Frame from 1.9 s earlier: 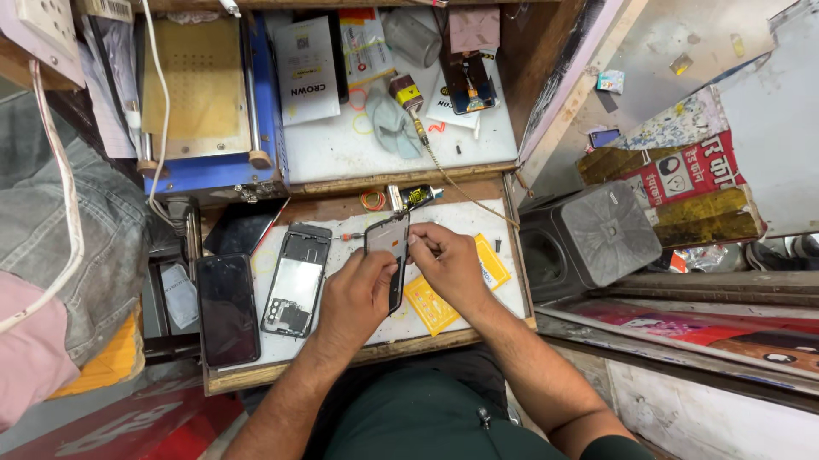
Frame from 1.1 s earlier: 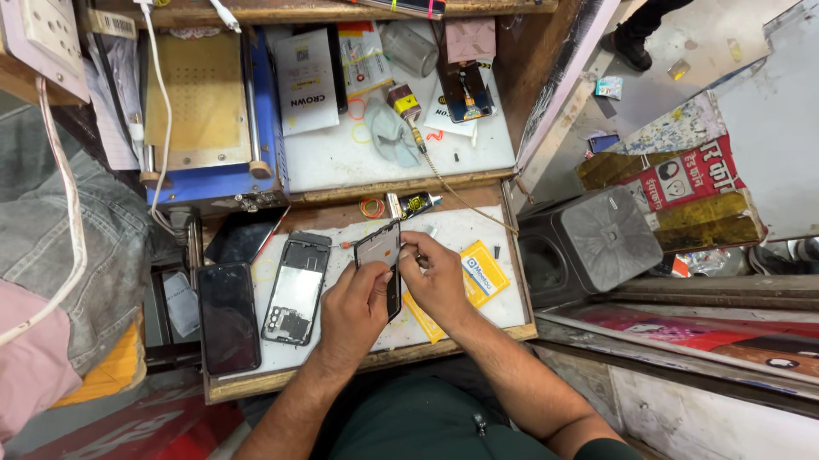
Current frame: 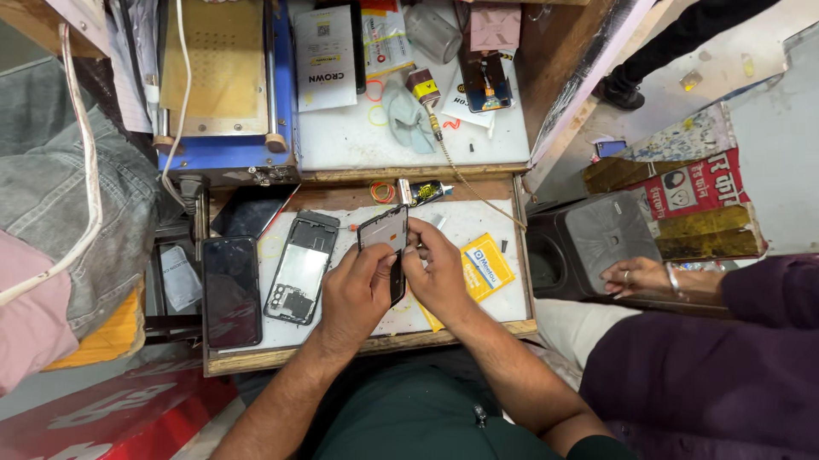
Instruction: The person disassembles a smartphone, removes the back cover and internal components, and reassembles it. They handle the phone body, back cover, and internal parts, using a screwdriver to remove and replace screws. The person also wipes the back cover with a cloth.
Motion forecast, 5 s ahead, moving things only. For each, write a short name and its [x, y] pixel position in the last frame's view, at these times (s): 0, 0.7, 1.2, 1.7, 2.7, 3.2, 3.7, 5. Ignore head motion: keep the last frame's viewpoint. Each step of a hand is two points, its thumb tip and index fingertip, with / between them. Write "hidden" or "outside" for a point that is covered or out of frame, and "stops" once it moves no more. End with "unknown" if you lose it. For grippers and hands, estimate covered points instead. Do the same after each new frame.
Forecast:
right hand: [411, 244]/[406, 224] [416, 227]/[412, 223] [410, 243]/[406, 209] [413, 247]/[410, 207] [417, 241]/[407, 224] [419, 243]/[407, 221] [419, 248]/[411, 220] [417, 231]/[415, 224]

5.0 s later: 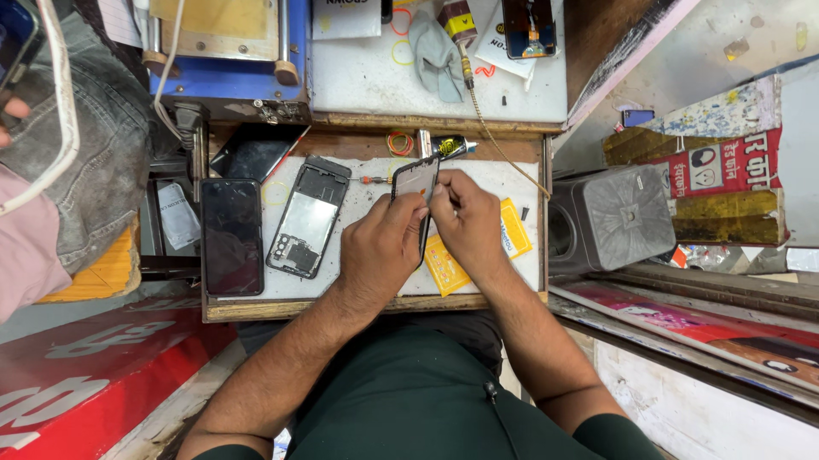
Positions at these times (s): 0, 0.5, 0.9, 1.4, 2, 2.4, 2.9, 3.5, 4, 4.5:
smartphone body (mid-frame with circuit board): [415, 202] [385, 195] [384, 193] [388, 198] [392, 199] [392, 199] [381, 191] [382, 187] [379, 184] [403, 202]
left hand: [423, 208]/[417, 200] [384, 174]/[380, 170] [382, 171]/[377, 168] [388, 180]/[383, 175] [395, 183]/[388, 179] [393, 182]/[388, 178] [380, 174]/[374, 171] [389, 177]/[382, 173] [384, 175]/[378, 169] [410, 196]/[404, 189]
right hand: [436, 188]/[434, 180] [428, 234]/[423, 193] [444, 228]/[433, 221] [431, 236]/[427, 214] [432, 232]/[427, 216] [430, 232]/[425, 214] [432, 233]/[427, 229] [421, 236]/[423, 228] [414, 240]/[422, 240] [435, 193]/[435, 169]

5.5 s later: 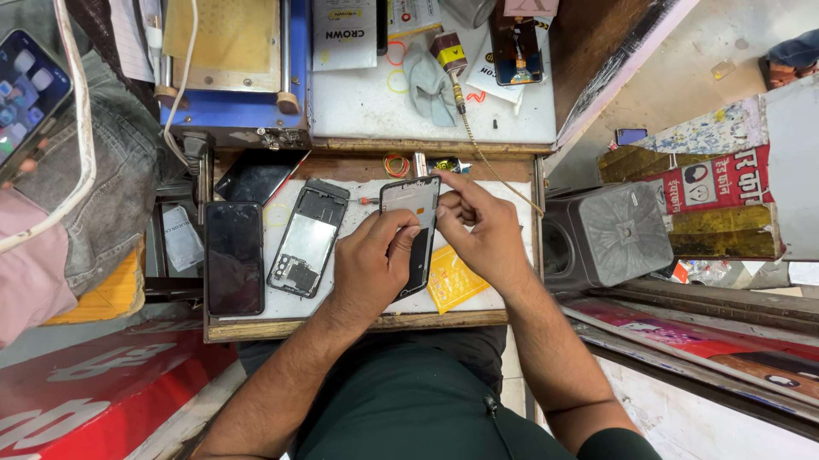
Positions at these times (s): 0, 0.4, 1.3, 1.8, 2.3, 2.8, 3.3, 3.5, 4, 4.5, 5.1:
smartphone body (mid-frame with circuit board): [409, 233] [415, 232] [431, 244] [445, 246] [448, 245] [436, 240] [434, 241] [433, 241] [436, 228] [435, 218] [439, 207]
left hand: [415, 227]/[411, 219] [422, 229]/[417, 221] [418, 212]/[417, 200] [431, 194]/[427, 185] [441, 217]/[439, 204] [445, 235]/[445, 228] [442, 224]/[437, 223] [413, 190]/[410, 184] [405, 174]/[399, 168] [445, 206]/[442, 201] [457, 228]/[455, 222]
right hand: [442, 212]/[439, 172] [448, 205]/[444, 174] [443, 229]/[438, 203] [446, 233]/[448, 197] [450, 252]/[448, 196] [442, 254]/[442, 197] [445, 253]/[441, 192] [441, 256]/[439, 198] [460, 231]/[458, 206] [454, 230]/[458, 200] [466, 231]/[470, 179]

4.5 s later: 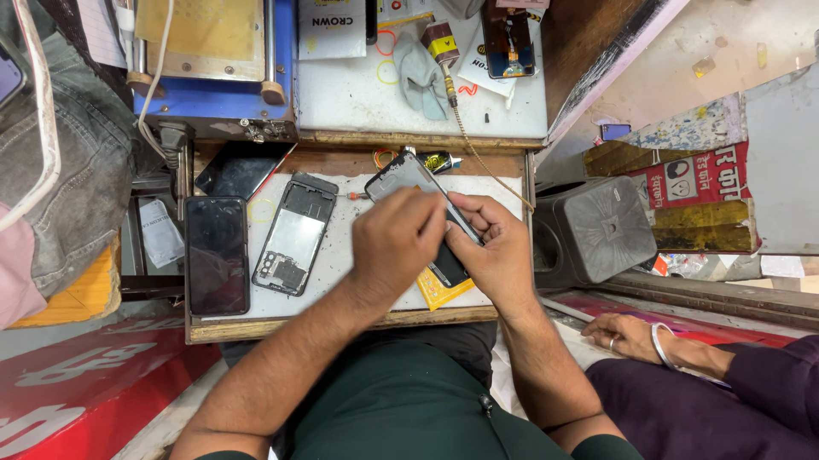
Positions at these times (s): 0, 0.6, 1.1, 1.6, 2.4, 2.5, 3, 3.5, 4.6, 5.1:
smartphone body (mid-frame with circuit board): [427, 215] [431, 203] [430, 216] [439, 225] [437, 212] [438, 213] [435, 213] [437, 213] [421, 208] [457, 211]
left hand: [438, 203]/[436, 198] [450, 226]/[449, 219] [432, 257]/[428, 252] [352, 214]/[350, 205] [393, 163]/[391, 154] [396, 156]/[393, 147] [390, 153]/[386, 144] [407, 159]/[404, 149] [472, 247]/[471, 235] [375, 247]/[375, 238]
right hand: [446, 227]/[451, 196] [459, 228]/[463, 175] [476, 209]/[466, 201] [479, 218]/[476, 198] [461, 242]/[465, 199] [461, 244]/[463, 201] [456, 247]/[458, 203] [453, 245]/[456, 203] [453, 247]/[463, 198] [493, 243]/[503, 201]

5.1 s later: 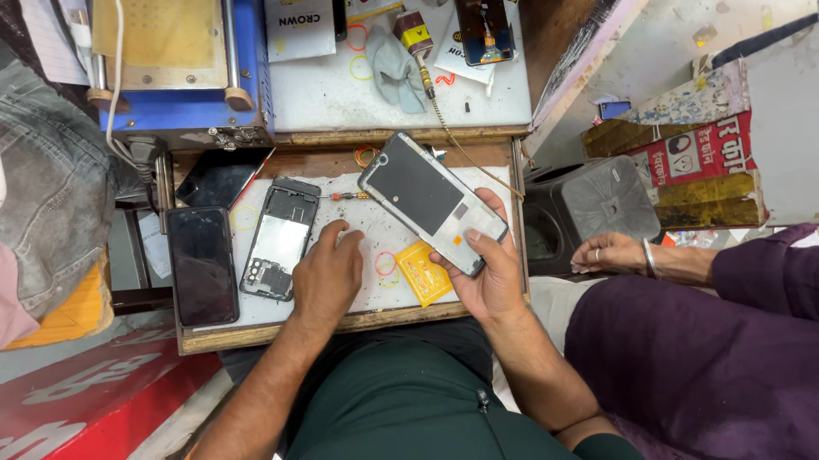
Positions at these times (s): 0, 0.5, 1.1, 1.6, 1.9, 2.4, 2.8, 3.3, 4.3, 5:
smartphone body (mid-frame with circuit board): [433, 204] [365, 246] [358, 231] [460, 207] [476, 200] [454, 192] [459, 186] [473, 180] [490, 202] [424, 250]
light grey cleaning cloth: [394, 70] [394, 70] [394, 70] [394, 70] [405, 71] [477, 219] [484, 222] [428, 150] [339, 66] [339, 66]
left hand: [356, 245]/[356, 237] [391, 266]/[390, 221] [376, 243]/[381, 215] [412, 78]/[390, 44] [393, 80]/[381, 77] [457, 226]/[470, 208] [463, 234]/[469, 224] [401, 170]/[406, 167] [262, 248]/[251, 256] [408, 318]/[390, 262]
right hand: [470, 234]/[480, 191] [404, 253]/[406, 231] [411, 214]/[411, 223] [495, 193]/[451, 172] [518, 174]/[467, 156] [482, 165]/[436, 162] [492, 162]/[440, 159] [527, 157]/[459, 138] [513, 217]/[498, 161] [440, 276]/[452, 188]

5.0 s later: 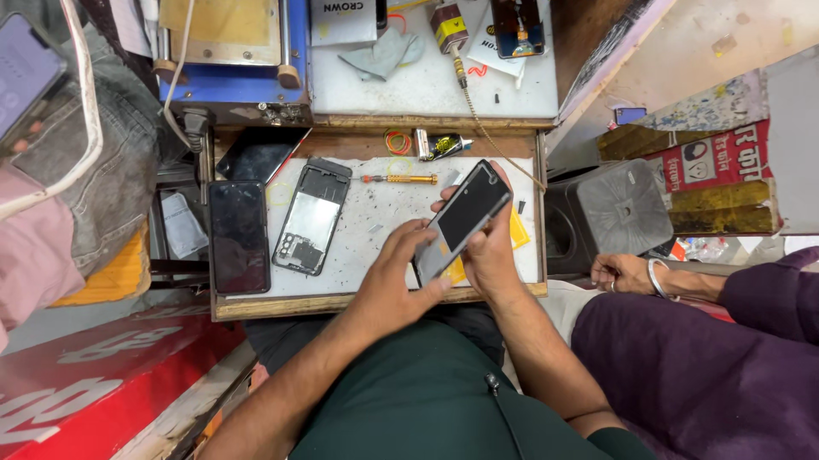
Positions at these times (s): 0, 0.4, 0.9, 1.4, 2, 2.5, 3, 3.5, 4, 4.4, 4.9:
smartphone body (mid-frame with circuit board): [462, 222] [417, 199] [439, 211] [459, 214] [474, 197] [476, 207] [483, 200] [476, 204] [482, 201] [484, 204] [489, 204]
left hand: [443, 286]/[428, 233] [362, 226]/[424, 224] [394, 232]/[434, 220] [419, 234]/[453, 220] [436, 212]/[432, 206] [439, 223]/[433, 221] [443, 227]/[424, 218] [434, 230]/[422, 232] [302, 150]/[296, 152] [356, 164]/[345, 166] [380, 224]/[373, 219]
right hand: [481, 242]/[489, 167] [480, 205]/[472, 176] [444, 222]/[442, 196] [464, 226]/[462, 193] [462, 211]/[477, 181] [460, 215]/[463, 201] [466, 208]/[475, 181] [458, 213]/[465, 188] [478, 201]/[479, 184] [486, 202]/[480, 185] [492, 200]/[490, 184]

